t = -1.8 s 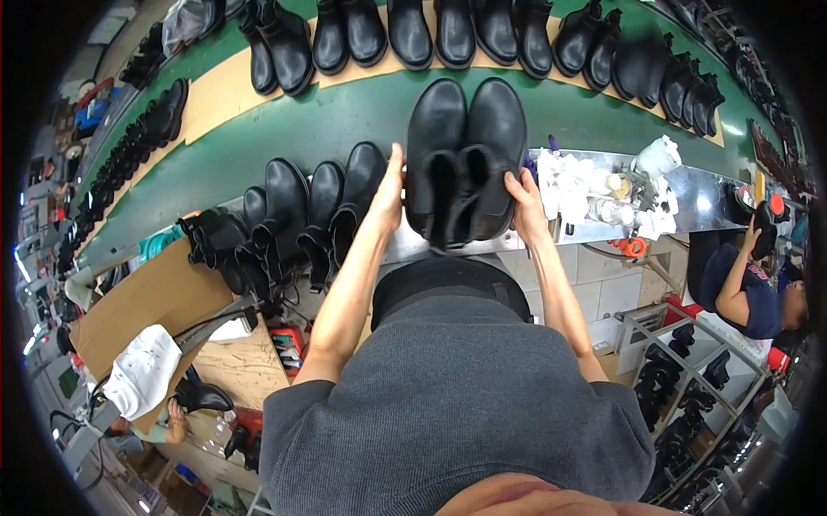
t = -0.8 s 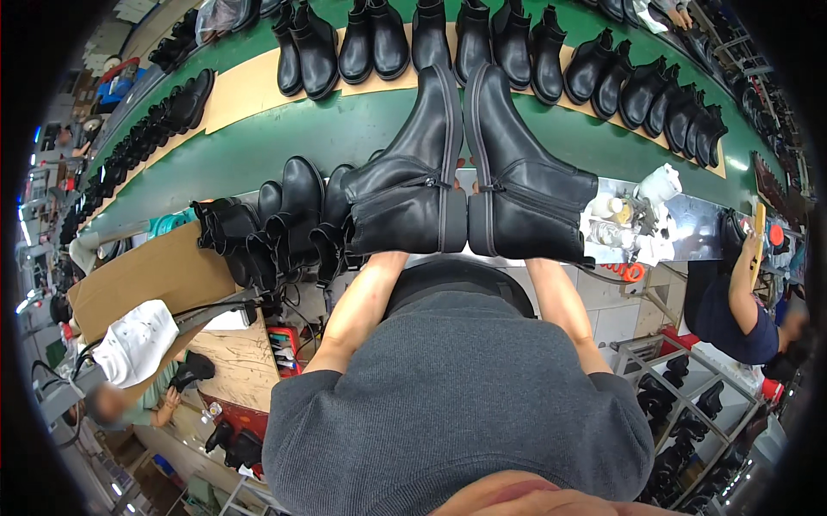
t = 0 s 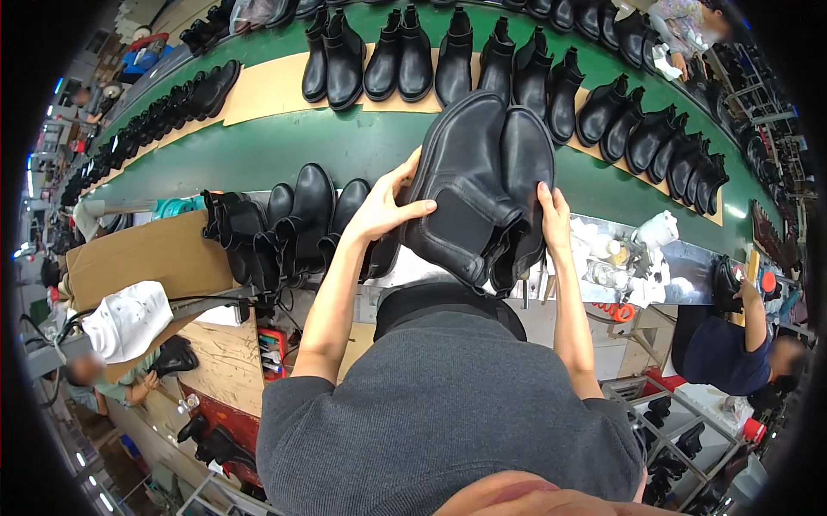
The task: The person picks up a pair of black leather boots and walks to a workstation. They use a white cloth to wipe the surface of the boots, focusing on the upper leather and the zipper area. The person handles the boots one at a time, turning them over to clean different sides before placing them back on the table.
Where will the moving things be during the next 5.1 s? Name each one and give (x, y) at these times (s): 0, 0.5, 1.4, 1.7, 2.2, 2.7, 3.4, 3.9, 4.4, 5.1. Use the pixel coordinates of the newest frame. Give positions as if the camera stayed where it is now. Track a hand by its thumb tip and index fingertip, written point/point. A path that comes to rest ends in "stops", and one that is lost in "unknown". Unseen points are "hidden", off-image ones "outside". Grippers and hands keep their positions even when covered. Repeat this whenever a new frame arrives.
black leather ankle boot: (457, 187) (454, 137) (447, 170) (456, 255) stops
black leather ankle boot: (523, 187) (504, 141) (485, 169) (471, 175) (486, 205) (485, 201) (489, 201) (523, 201) (537, 211) (536, 216)
white cloth: (584, 245) (584, 245) (584, 245) (584, 245) (584, 245) (573, 233) (553, 248) stops
touch-up pen with purple end: hidden hidden hidden hidden hidden hidden hidden (569, 217) (620, 234) (618, 237)
left hand: (437, 210)/(424, 148) (420, 148)/(445, 147) (415, 191)/(430, 187) (497, 174)/(464, 123) (512, 171)/(508, 160) (508, 168)/(505, 160) (514, 172)/(509, 164) (550, 175)/(545, 163) (562, 185)/(555, 173) (564, 191)/(555, 178)
right hand: (543, 185)/(539, 195) (537, 161)/(518, 156) (517, 190)/(504, 187) (507, 201)/(489, 201) (555, 286)/(556, 284) (562, 253)/(572, 250) (561, 271)/(560, 264) (571, 234)/(570, 237) (576, 234)/(581, 220) (586, 230)/(583, 228)

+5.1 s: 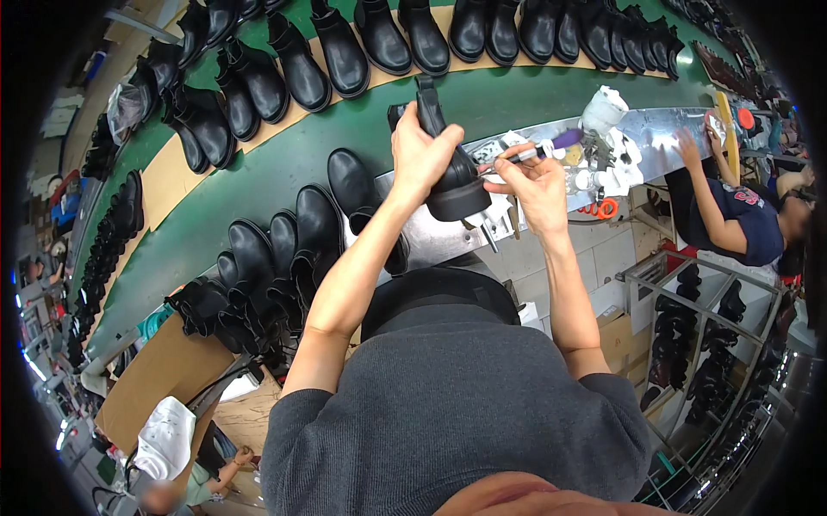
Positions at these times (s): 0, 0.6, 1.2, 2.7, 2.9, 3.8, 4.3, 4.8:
black leather ankle boot: (359, 200) (359, 200) (367, 192) (359, 245) (342, 236) (371, 208) (284, 145) (99, 170)
black leather ankle boot: (448, 165) (415, 182) (412, 180) (458, 205) (456, 189) (432, 183) (338, 175) (130, 175)
touch-up pen with purple end: (543, 150) (497, 161) (499, 152) stops
left hand: (455, 129)/(442, 119) (409, 244)/(379, 221) (415, 201)/(401, 214) (345, 165)/(340, 181) (299, 151)/(354, 137) (326, 165)/(359, 175) (300, 212)/(273, 225) (115, 197)/(108, 203)
right hand: (500, 160)/(497, 159) (499, 183)/(505, 175) (436, 195)/(441, 195) (403, 144)/(406, 145) (426, 97)/(374, 131) (443, 154)/(403, 165) (382, 96)/(342, 102) (272, 129)/(285, 122)

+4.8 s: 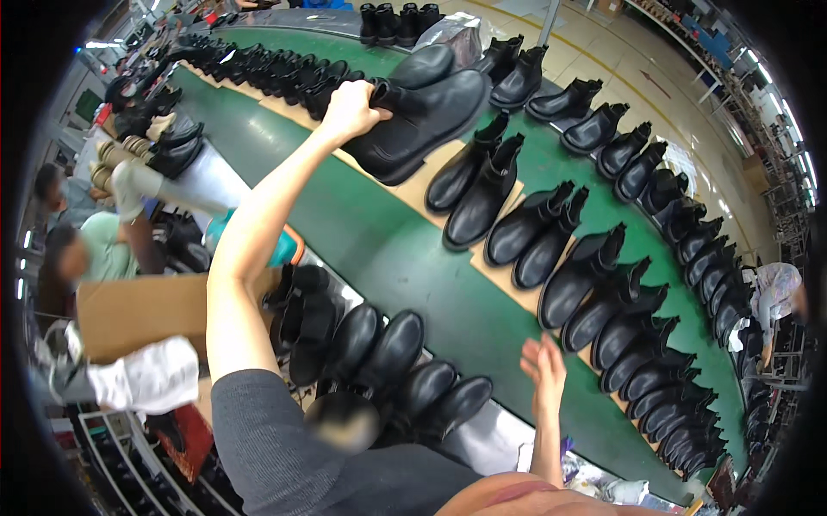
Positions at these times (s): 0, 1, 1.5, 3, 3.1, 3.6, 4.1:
black leather ankle boot: (416, 70) (391, 120) stops
black leather ankle boot: (416, 123) (371, 113) stops
black leather ankle boot: (482, 195) (473, 196) (555, 429) (508, 425) (511, 425) (504, 439) (504, 439)
black leather ankle boot: (460, 172) (440, 182) (609, 415) (519, 466) (519, 466) (519, 466) (525, 461)
brown rubber cleaning block: hidden hidden (513, 463) (547, 483) (542, 483) (504, 488) (508, 478)
left hand: (388, 116)/(374, 101) (483, 158)/(471, 134) (568, 423)/(589, 409) (494, 450)/(490, 463) (494, 450)/(491, 461) (495, 508)/(495, 478) (506, 485)/(501, 490)
right hand: (545, 349)/(544, 335) (496, 457)/(514, 445) (525, 460)/(519, 461) (561, 479)/(552, 478) (558, 479)/(546, 479) (518, 487)/(515, 488) (522, 472)/(520, 467)

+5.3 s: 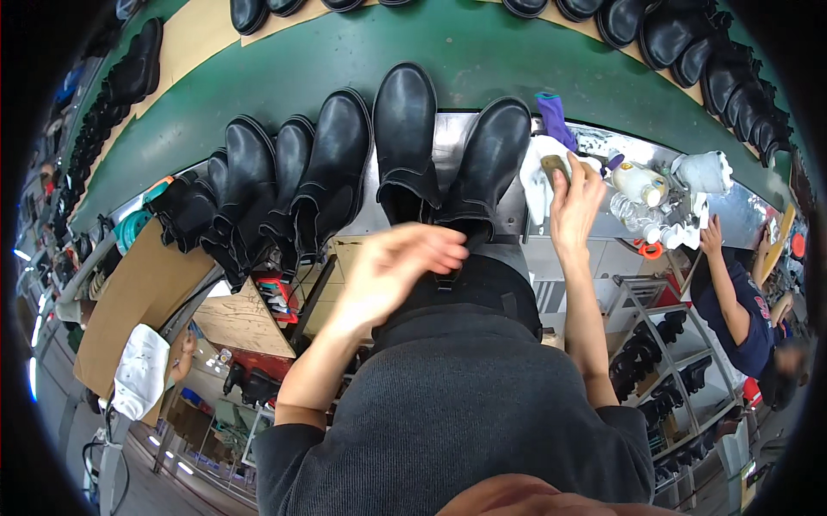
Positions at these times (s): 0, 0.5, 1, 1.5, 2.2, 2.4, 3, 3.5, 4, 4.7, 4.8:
black leather ankle boot: (406, 144) (416, 147) (381, 127) (412, 91) outside outside (392, 138) (395, 117) (375, 228) stops
black leather ankle boot: (485, 170) (479, 162) (555, 172) (529, 124) outside outside (473, 173) (461, 168) (521, 302) (573, 308) (586, 329)
left hand: (439, 243)/(455, 241) (414, 154)/(395, 144) (352, 112)/(401, 111) (365, 106)/(376, 84) (338, 26)/(384, 45) (339, 27)/(389, 53) (382, 104)/(403, 121) (422, 108)/(383, 71) (390, 158)/(399, 112) (297, 82)/(446, 135) (308, 69)/(433, 120)
right hand: (566, 167)/(578, 159) (486, 169)/(500, 158) (565, 125)/(512, 108) (577, 105)/(555, 86) (551, 9)/(510, 17) (546, 16)/(499, 27) (483, 132)/(466, 125) (446, 137)/(496, 97) (511, 187)/(489, 162) (600, 138)/(508, 156) (637, 150)/(548, 164)

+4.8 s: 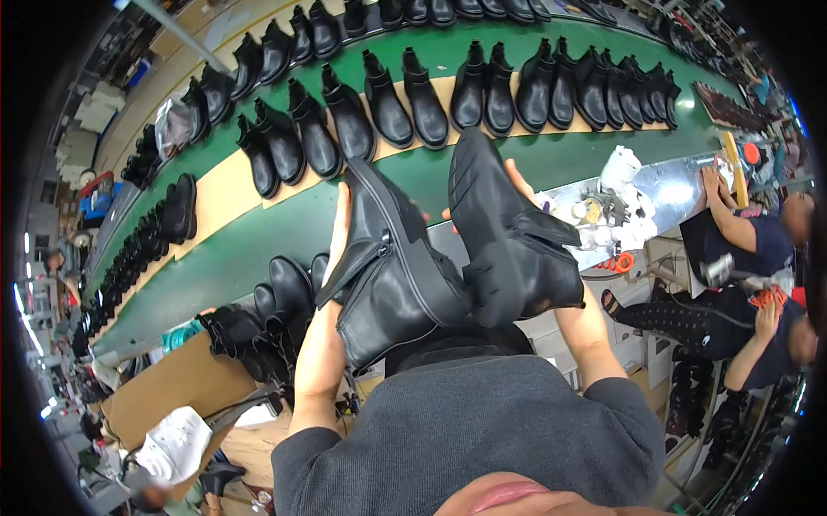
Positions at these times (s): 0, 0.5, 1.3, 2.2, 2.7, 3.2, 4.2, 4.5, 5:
black leather ankle boot: (392, 268) (387, 253) (403, 247) (346, 276) (259, 284) (248, 247) (206, 188) stops
black leather ankle boot: (508, 239) (447, 258) (437, 213) (359, 220) (304, 227) (317, 283) hidden hidden hidden
black leather ankle boot: (282, 142) (282, 142) (282, 142) (282, 142) (282, 142) (282, 142) (270, 157) (266, 162) (326, 153)
black leather ankle boot: (258, 159) (258, 159) (258, 159) (258, 159) hidden hidden hidden (243, 179) (350, 196)
left hand: (346, 184)/(403, 199) (385, 220)/(377, 221) (439, 256)/(428, 245) (321, 288)/(332, 270) (301, 271)/(314, 255) (225, 285)/(238, 271) (241, 145)/(232, 145) (236, 148)/(230, 148) (277, 195)/(284, 175)
right hand: (499, 165)/(462, 197) (429, 230)/(454, 217) (405, 239)/(384, 210) (512, 137)/(484, 93) (477, 176)/(467, 151) (350, 215)/(341, 193) (449, 289)/(435, 249) (439, 298)/(432, 255) (456, 173)/(412, 193)

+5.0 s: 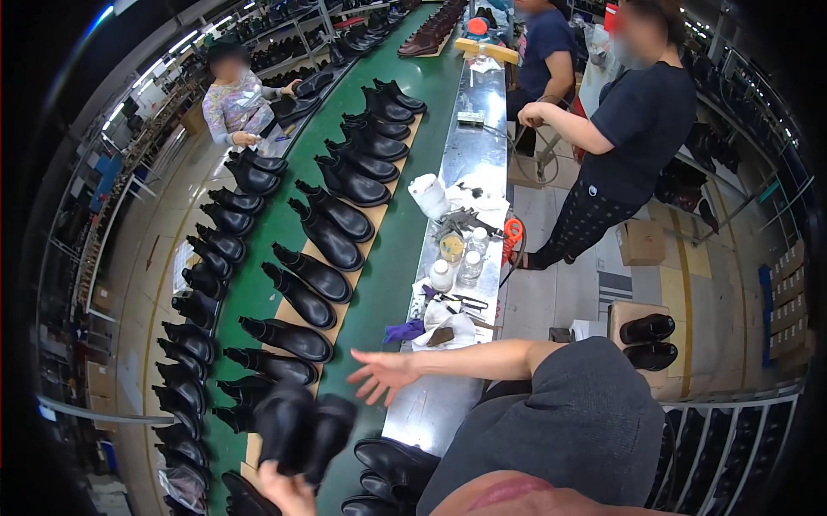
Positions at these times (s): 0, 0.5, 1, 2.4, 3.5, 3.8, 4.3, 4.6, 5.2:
black leather ankle boot: (284, 426) (408, 425) (373, 428) (401, 426) (409, 445) (401, 433) (414, 457) (411, 452) (400, 442)
black leather ankle boot: (326, 436) (414, 387) (395, 391) (424, 397) (427, 390) (411, 399) (439, 397) (444, 391) (435, 389)
left hand: (290, 474)/(279, 461) (396, 433)/(361, 423) (374, 447)/(385, 426) (399, 412)/(361, 424) (394, 449)/(384, 427) (382, 456)/(390, 424) (389, 453)/(390, 432) (381, 453)/(394, 440) (375, 446)/(391, 426)
right hand: (360, 352)/(357, 385) (401, 363)/(394, 390) (384, 373)/(383, 389) (410, 401)/(386, 368) (422, 356)/(408, 385) (415, 350)/(392, 392) (407, 383)/(414, 390) (414, 380)/(415, 392) (414, 361)/(408, 376)

